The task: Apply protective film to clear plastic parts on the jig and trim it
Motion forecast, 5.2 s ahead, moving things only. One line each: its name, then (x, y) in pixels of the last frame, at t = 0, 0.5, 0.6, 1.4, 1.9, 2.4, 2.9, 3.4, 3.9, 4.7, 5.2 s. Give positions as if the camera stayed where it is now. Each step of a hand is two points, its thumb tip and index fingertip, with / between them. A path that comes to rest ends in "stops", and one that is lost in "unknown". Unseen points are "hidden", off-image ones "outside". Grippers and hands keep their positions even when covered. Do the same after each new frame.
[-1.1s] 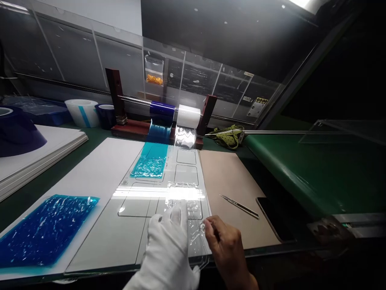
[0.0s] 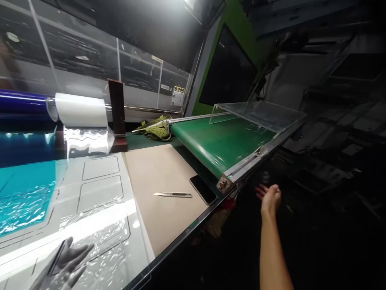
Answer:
slim metal craft knife: (173, 195) (173, 195) (167, 195) (120, 279) (124, 282) (136, 280) (182, 198) (182, 202) stops
right hand: (289, 189)/(285, 183) (173, 199)/(173, 196) (165, 195)/(167, 194) outside outside outside (170, 198)/(169, 194) outside/(99, 229) (113, 210)/(99, 171) (113, 193)/(93, 162) (113, 196)/(105, 168)

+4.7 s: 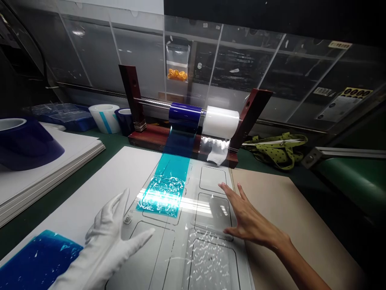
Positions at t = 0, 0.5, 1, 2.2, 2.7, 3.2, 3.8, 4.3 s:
blue protective film roll with trailing strip: (185, 116) (185, 116) (184, 117) (172, 126) (185, 119) stops
left hand: (142, 220)/(125, 189) (161, 166)/(156, 165) (150, 193)/(149, 189) outside unknown
right hand: (227, 225)/(224, 183) (232, 236)/(235, 197) (226, 226)/(219, 208) outside outside outside outside outside

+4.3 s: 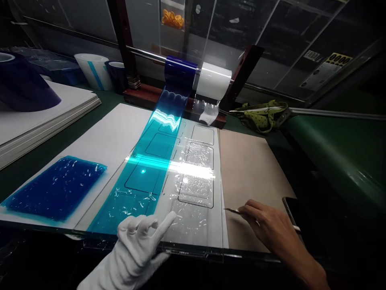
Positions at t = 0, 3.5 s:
slim metal craft knife: (250, 216) (254, 174)
left hand: (164, 243)/(170, 216) (177, 166)/(176, 156)
right hand: (243, 214)/(237, 216) (239, 171)/(238, 173)

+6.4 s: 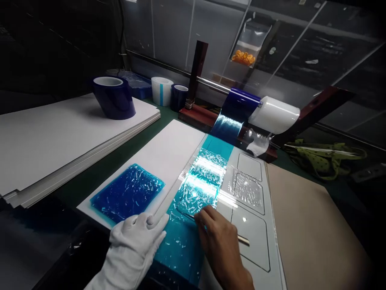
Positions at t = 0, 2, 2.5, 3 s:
slim metal craft knife: (214, 228) hidden hidden (230, 186)
film-covered clear plastic plate: (180, 248) (125, 194) (129, 195) (129, 195)
left hand: (162, 228)/(152, 222) (92, 192)/(97, 188) (113, 197)/(101, 184) (189, 180)/(186, 177)

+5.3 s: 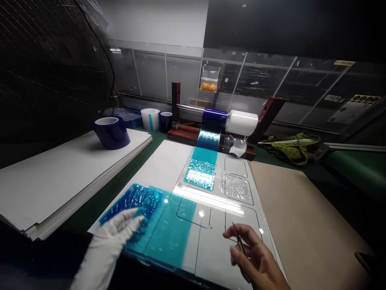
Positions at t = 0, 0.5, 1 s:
slim metal craft knife: (241, 244) (245, 241) (270, 231)
film-covered clear plastic plate: hidden (131, 209) (141, 207)
right hand: (231, 245)/(228, 234) (236, 240)/(231, 225) (268, 227)/(264, 228)

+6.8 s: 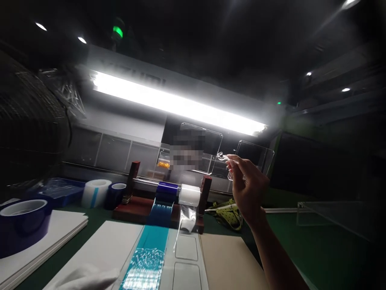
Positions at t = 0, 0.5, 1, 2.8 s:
pair of clear plastic plates joined by a sprue: (222, 157) (193, 156) (183, 157) outside
right hand: (232, 163)/(225, 159) (203, 165)/(195, 158) (192, 170)/(186, 160) outside/(239, 282)

